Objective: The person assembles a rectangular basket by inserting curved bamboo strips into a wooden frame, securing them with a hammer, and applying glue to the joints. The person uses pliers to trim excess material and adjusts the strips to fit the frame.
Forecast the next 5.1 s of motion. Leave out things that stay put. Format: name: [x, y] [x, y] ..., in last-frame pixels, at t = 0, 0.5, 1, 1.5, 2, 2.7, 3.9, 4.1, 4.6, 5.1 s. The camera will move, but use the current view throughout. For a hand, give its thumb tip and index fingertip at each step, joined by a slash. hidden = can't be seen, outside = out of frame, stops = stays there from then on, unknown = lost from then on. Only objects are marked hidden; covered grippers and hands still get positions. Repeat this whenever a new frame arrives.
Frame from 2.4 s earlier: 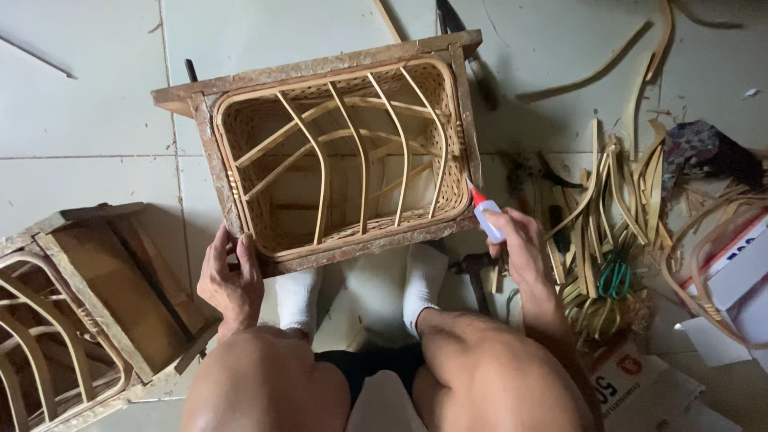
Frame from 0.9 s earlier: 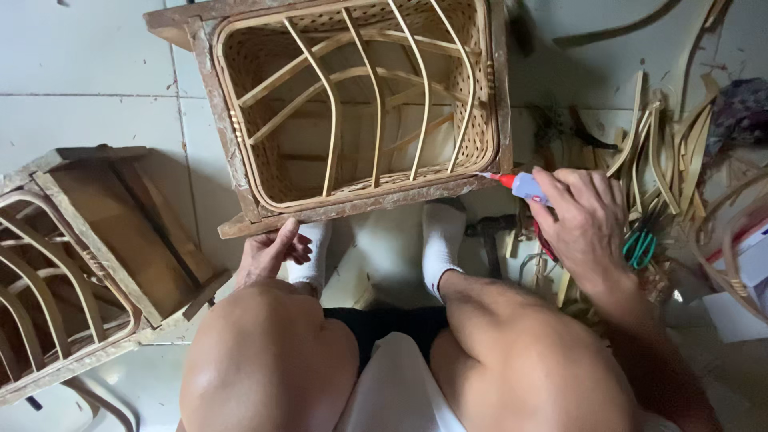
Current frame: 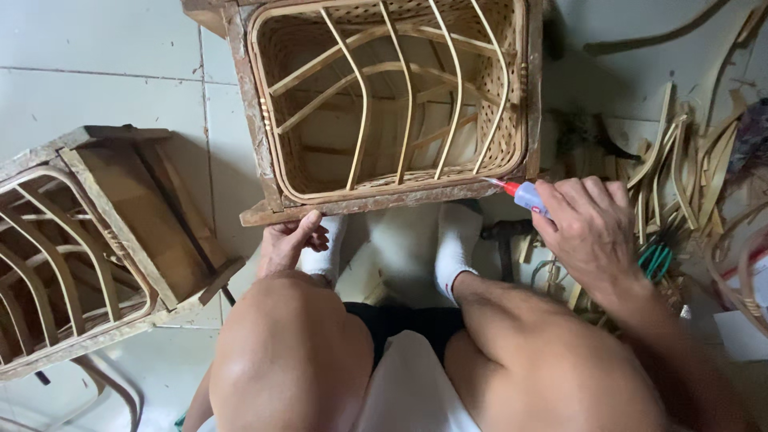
woven bamboo basket in wooden mold frame: [390, 96] [396, 94] [396, 96] [399, 97] [398, 97] [391, 97] [364, 86] [361, 83] stops
small glue bottle with red nozzle: [528, 197] [506, 199] [473, 202] [438, 208] [420, 211] [379, 211] [310, 109] [263, 93] [249, 100] [241, 116]
left hand: [314, 217]/[319, 222] [319, 217]/[323, 223] [321, 219]/[324, 223] [321, 219]/[326, 225] [321, 217]/[326, 224] [321, 219]/[324, 228] [281, 184]/[295, 202] [276, 182]/[295, 201] [283, 181]/[300, 205] [284, 181]/[299, 205]
right hand: [536, 211]/[539, 185] [512, 216]/[514, 188] [479, 214]/[481, 190] [441, 223]/[449, 199] [423, 223]/[432, 202] [382, 223]/[391, 202] [326, 114]/[305, 84] [275, 82]/[249, 69] [252, 82]/[235, 78] [242, 100]/[227, 98]

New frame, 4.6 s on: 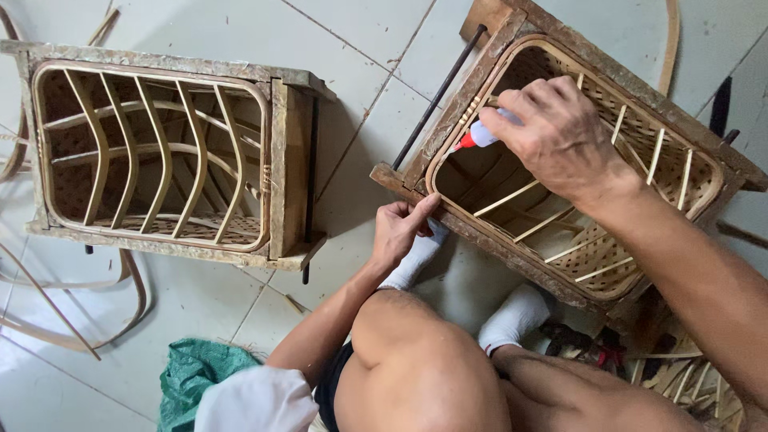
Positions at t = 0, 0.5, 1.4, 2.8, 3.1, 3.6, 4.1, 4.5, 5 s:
woven bamboo basket in wooden mold frame: [570, 166] [568, 163] [572, 161] [560, 184] [550, 167] [544, 144] [541, 155] stops
small glue bottle with red nozzle: [485, 132] [471, 142] [508, 97] outside outside [661, 29] [570, 16] [564, 20] [571, 13]
left hand: [432, 200]/[425, 225] [432, 200]/[424, 225] [432, 198]/[427, 224] [427, 216]/[417, 202] [445, 189]/[422, 182] [443, 83]/[398, 55] [440, 103]/[393, 56] stops
right hand: [500, 120]/[487, 109] [484, 131]/[472, 121] [523, 81]/[517, 75] outside outside [661, 52]/[683, 4] [582, 31]/outside [580, 16]/[587, 0] [591, 9]/outside

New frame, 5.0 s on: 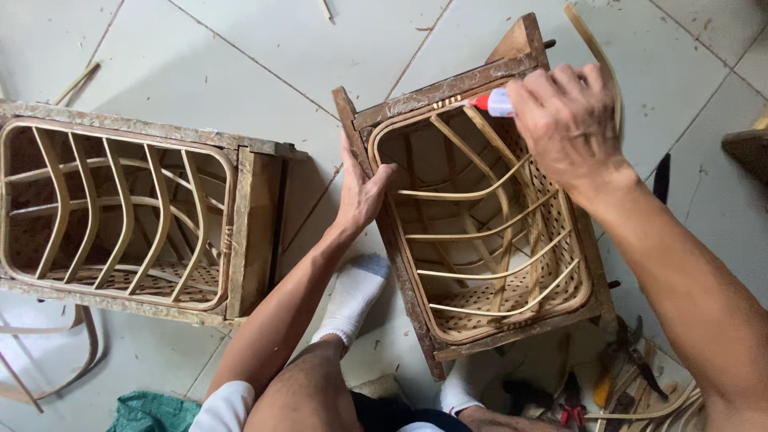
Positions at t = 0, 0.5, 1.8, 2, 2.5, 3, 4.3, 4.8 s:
woven bamboo basket in wooden mold frame: [478, 214] [479, 213] [478, 210] [479, 212] [481, 212] [480, 214] [507, 183] [495, 179]
small glue bottle with red nozzle: [499, 102] [498, 100] [585, 168] [584, 155] [586, 143] [648, 249] [653, 280] [641, 218]
left hand: [389, 166]/[350, 122] [390, 165]/[347, 123] [393, 165]/[352, 121] [395, 163]/[363, 125] [395, 163]/[363, 127] [397, 180]/[366, 149] [380, 215]/[374, 200] [371, 201]/[363, 209]
right hand: [516, 101]/[521, 90] [518, 90]/[521, 90] [582, 175]/[574, 178] [586, 163]/[573, 167] [590, 142]/[573, 155] [641, 257]/[631, 238] [654, 294]/[672, 273] [654, 212]/[648, 208]

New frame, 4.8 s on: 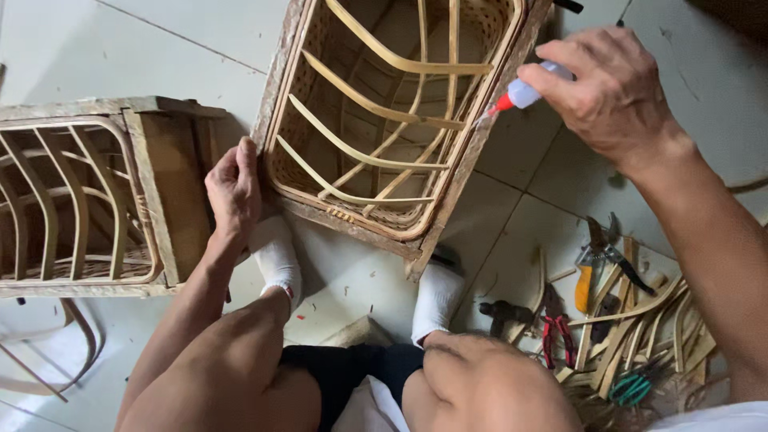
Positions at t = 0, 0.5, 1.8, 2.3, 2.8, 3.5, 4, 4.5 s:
woven bamboo basket in wooden mold frame: [390, 96] [385, 104] [390, 101] [387, 92] [387, 84] [397, 84] [417, 132] [417, 132]
small glue bottle with red nozzle: [526, 90] [522, 122] [398, 253] [343, 246] [311, 232] [462, 213] [584, 207] [591, 234]
left hand: [246, 142]/[253, 157] [241, 135]/[248, 164] [229, 127]/[257, 130] [209, 127]/[253, 126] [202, 131]/[255, 122] [216, 125]/[253, 124] [288, 212]/[282, 185] [309, 301]/[286, 248]
right hand: [538, 79]/[530, 75] [546, 112]/[534, 102] [418, 255]/[433, 245] [374, 242]/[392, 234] [347, 226]/[366, 219] [470, 217]/[480, 199] [560, 198]/[578, 191] [545, 237]/[570, 229]

